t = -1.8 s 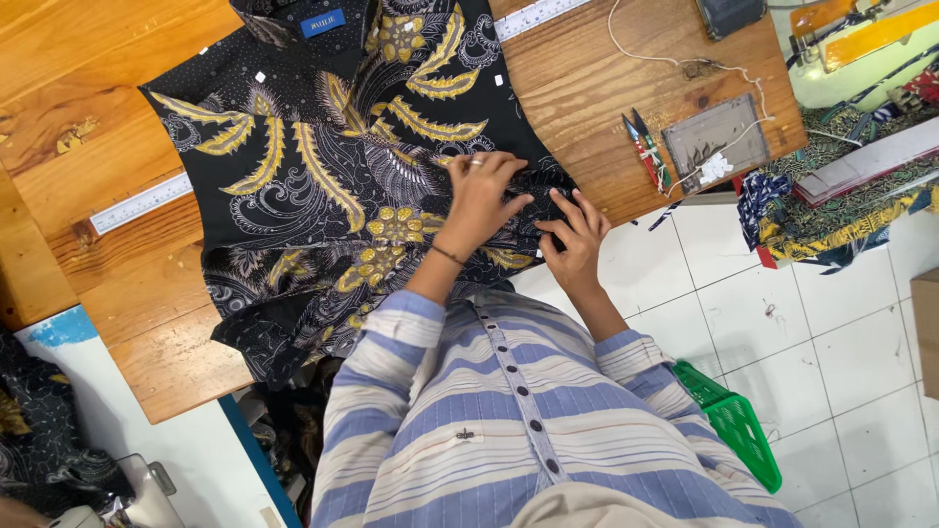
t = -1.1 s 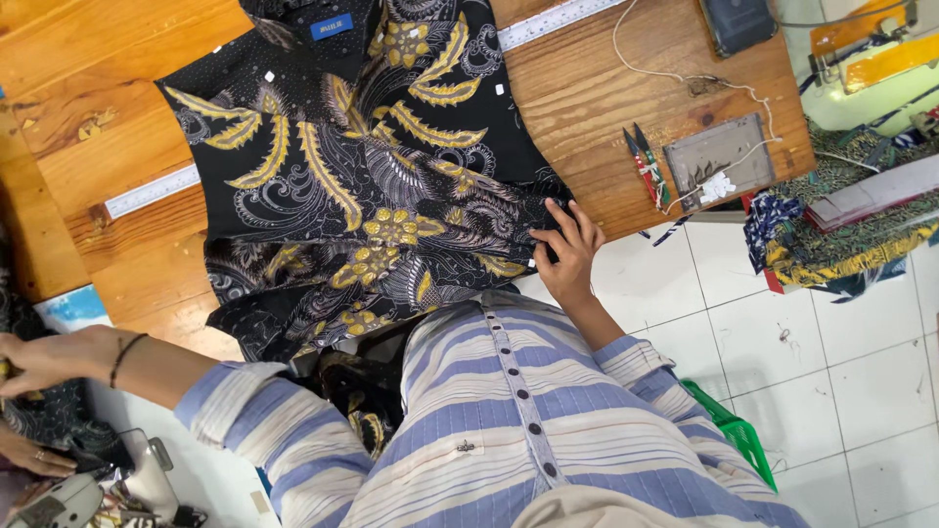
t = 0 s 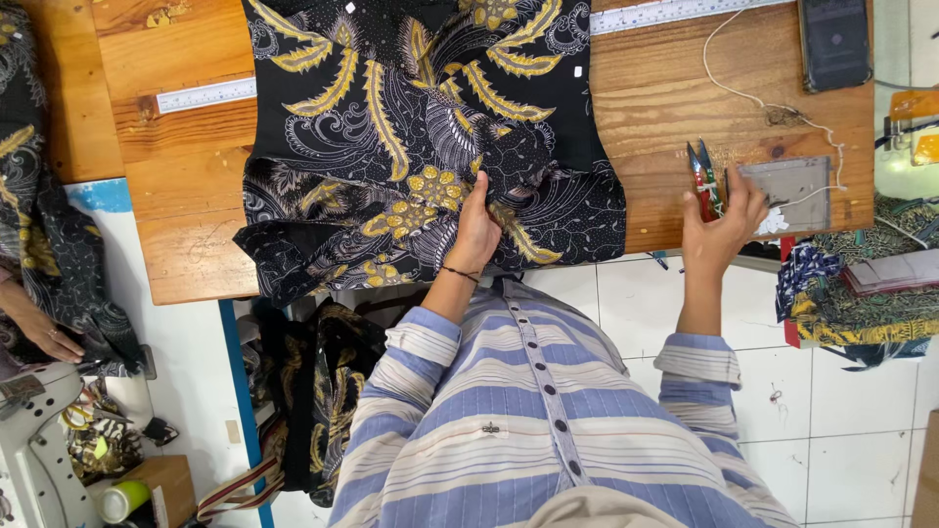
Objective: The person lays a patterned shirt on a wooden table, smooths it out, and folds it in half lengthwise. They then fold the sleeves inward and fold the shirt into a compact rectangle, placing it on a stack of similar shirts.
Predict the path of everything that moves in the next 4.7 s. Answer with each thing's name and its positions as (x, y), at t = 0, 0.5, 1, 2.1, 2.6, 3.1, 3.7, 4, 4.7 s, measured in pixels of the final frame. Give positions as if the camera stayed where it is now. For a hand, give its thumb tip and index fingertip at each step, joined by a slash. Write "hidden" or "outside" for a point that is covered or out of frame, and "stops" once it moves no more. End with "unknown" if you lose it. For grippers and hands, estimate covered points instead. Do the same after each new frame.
black and yellow batik shirt: (423, 158) (425, 162) (425, 159) (426, 151) (454, 139) (432, 103) (411, 106) (413, 87) (408, 142)
red and green thread snips: (706, 180) (710, 178) (756, 175) stops
left hand: (483, 175)/(508, 169) (564, 235)/(568, 201) (447, 180)/(433, 175) (453, 174)/(446, 172) (351, 85)/(351, 46) (301, 129)/(243, 119) (231, 259)/(198, 239) (237, 269)/(198, 255) (83, 212)/(125, 169)
right hand: (690, 200)/(720, 172) (680, 190)/(690, 168) (549, 208)/(549, 203) (520, 190)/(518, 179) (631, 248)/(635, 241) (513, 107)/(508, 54) (562, 102)/(584, 65) (670, 164)/(720, 166) (896, 72)/outside

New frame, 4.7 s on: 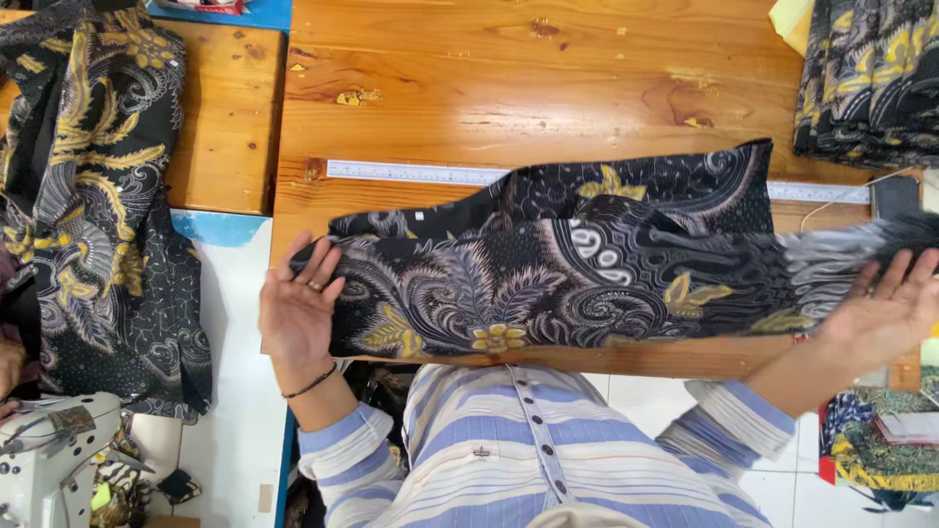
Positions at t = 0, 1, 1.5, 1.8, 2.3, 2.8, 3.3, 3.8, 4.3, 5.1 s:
black and yellow batik shirt: (565, 271) (522, 260) (517, 256) (513, 247) (500, 249) (514, 220) (520, 215) (541, 200) (537, 193) (529, 200)
red and green thread snips: (807, 333) (807, 333) (807, 333) (807, 333) (807, 333) (807, 333) (807, 333) (807, 333) (821, 277) (685, 194)
left hand: (267, 281)/(302, 246) (306, 216)/(336, 207) (303, 224)/(328, 214) (293, 227)/(317, 218) (589, 167)/(574, 131) (618, 156)/(620, 148) (648, 139)/(632, 135) (668, 153)/(662, 146) (651, 173)/(659, 169) (662, 177)/(655, 177)
right hand: outside (639, 245)/(635, 219) (655, 186)/(676, 181) (714, 147)/(721, 142) (689, 144)/(703, 138) (712, 151)/(717, 140) (715, 147)/(718, 138) (771, 229)/(801, 208) (827, 274)/(825, 277) (675, 185)/(686, 194)

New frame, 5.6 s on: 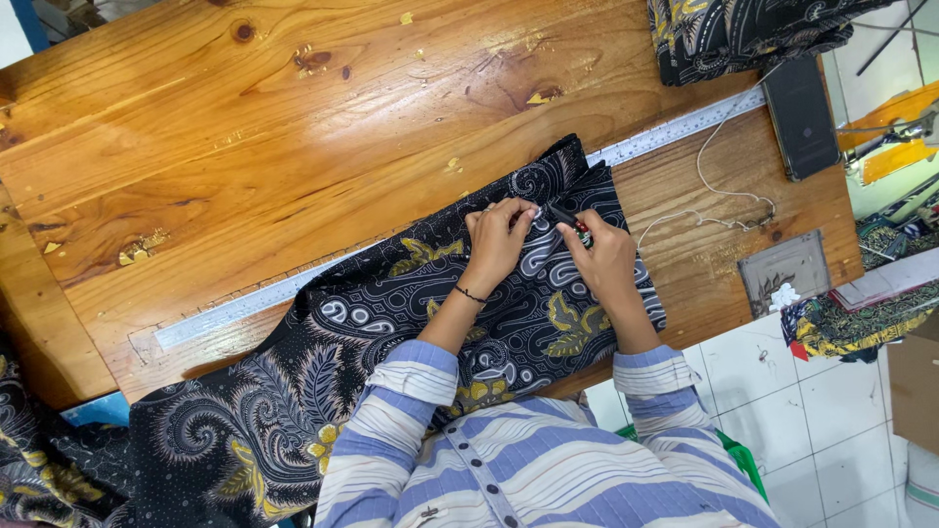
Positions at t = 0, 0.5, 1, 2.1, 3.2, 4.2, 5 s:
red and green thread snips: (574, 224) (572, 227) (540, 194) (548, 194) (530, 201) (565, 160) (546, 186)
left hand: (534, 213)/(535, 214) (533, 215)/(534, 215) (507, 194)/(494, 186) (508, 195)/(496, 189) (491, 193)/(498, 186) stops
right hand: (559, 225)/(574, 224) (559, 225)/(573, 228) (525, 196)/(543, 200) (525, 185)/(541, 191) (514, 199)/(532, 200) (542, 155)/(537, 162) (520, 177)/(523, 176)

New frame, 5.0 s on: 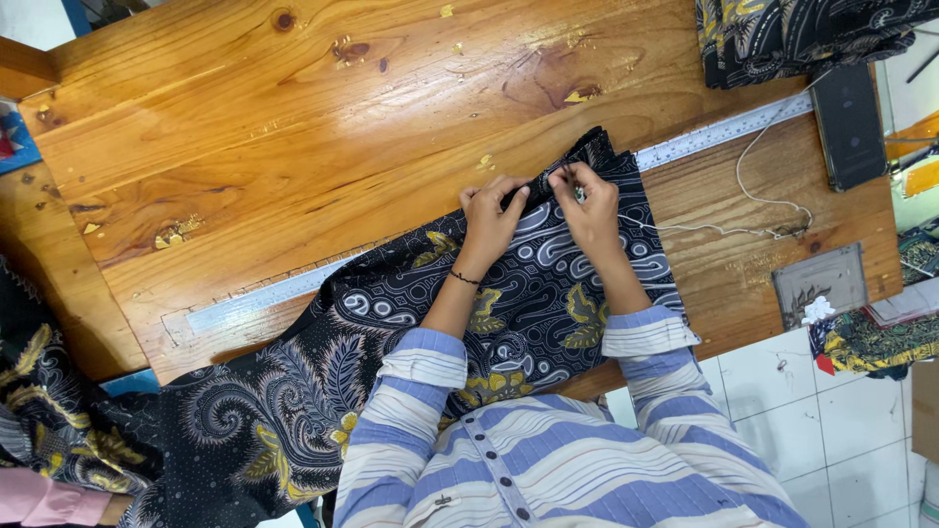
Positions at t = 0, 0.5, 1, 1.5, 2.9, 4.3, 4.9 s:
black and yellow batik shirt: (425, 311) (428, 310) (425, 312) (426, 311) (420, 315) (433, 366) (437, 344)
red and green thread snips: (577, 186) (534, 182) (590, 165) (573, 202) (661, 190) (772, 322) (772, 322)
left hand: (527, 191)/(530, 185) (524, 193)/(525, 187) (523, 192)/(528, 184) (518, 187)/(524, 182) (505, 195)/(502, 164) (326, 339)/(317, 337) (327, 322)/(315, 324)
right hand: (551, 177)/(554, 176) (530, 191)/(545, 182) (567, 161)/(569, 163) (545, 202)/(566, 185) (638, 184)/(661, 182) (551, 201)/(552, 156) (681, 250)/(683, 238)

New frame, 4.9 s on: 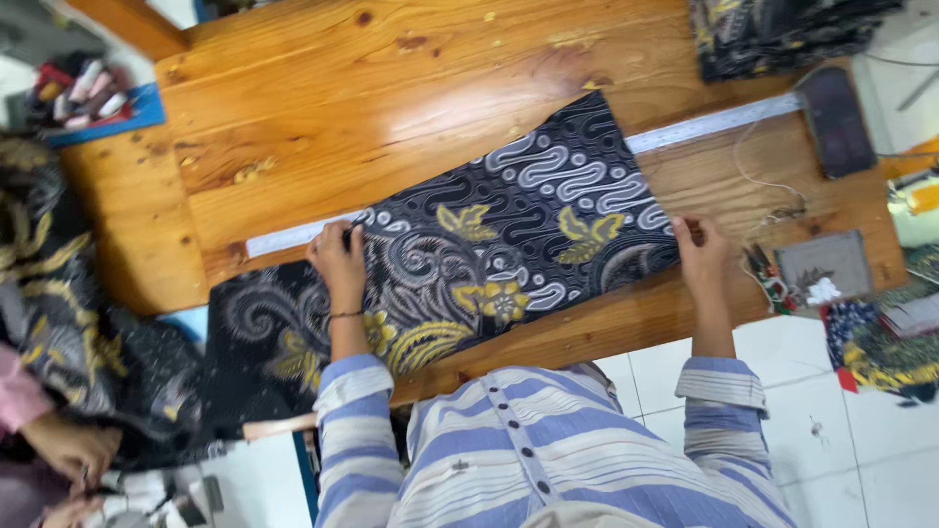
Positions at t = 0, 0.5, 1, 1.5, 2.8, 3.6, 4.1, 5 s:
black and yellow batik shirt: (448, 271) (472, 263) (448, 217) (538, 133) (470, 212) (465, 222) (463, 201) (443, 236)
left hand: (361, 225)/(350, 225) (258, 363)/(228, 346) (381, 416)/(381, 396) (512, 282)/(470, 189) (438, 321)/(456, 275) (429, 259)/(425, 220) (448, 201)/(417, 159) (394, 282)/(381, 243)
right hand: (675, 224)/(678, 224) (626, 185)/(650, 156) (381, 198)/(382, 153) (418, 208)/(429, 174) (574, 133)/(588, 124) (541, 165)/(554, 129) (477, 219)/(476, 178) (519, 238)/(501, 212)

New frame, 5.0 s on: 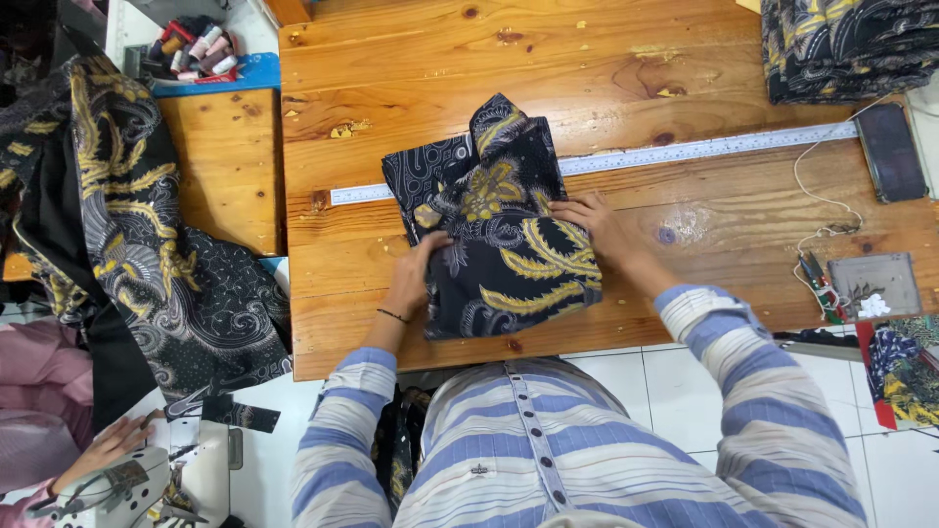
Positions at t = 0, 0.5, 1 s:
black and yellow batik shirt: (499, 227) (479, 180) (463, 178)
left hand: (448, 264)/(442, 228) (419, 242)/(417, 227) (404, 231)/(406, 229)
right hand: (567, 238)/(554, 211) (538, 223)/(569, 175) (517, 127)/(565, 113)

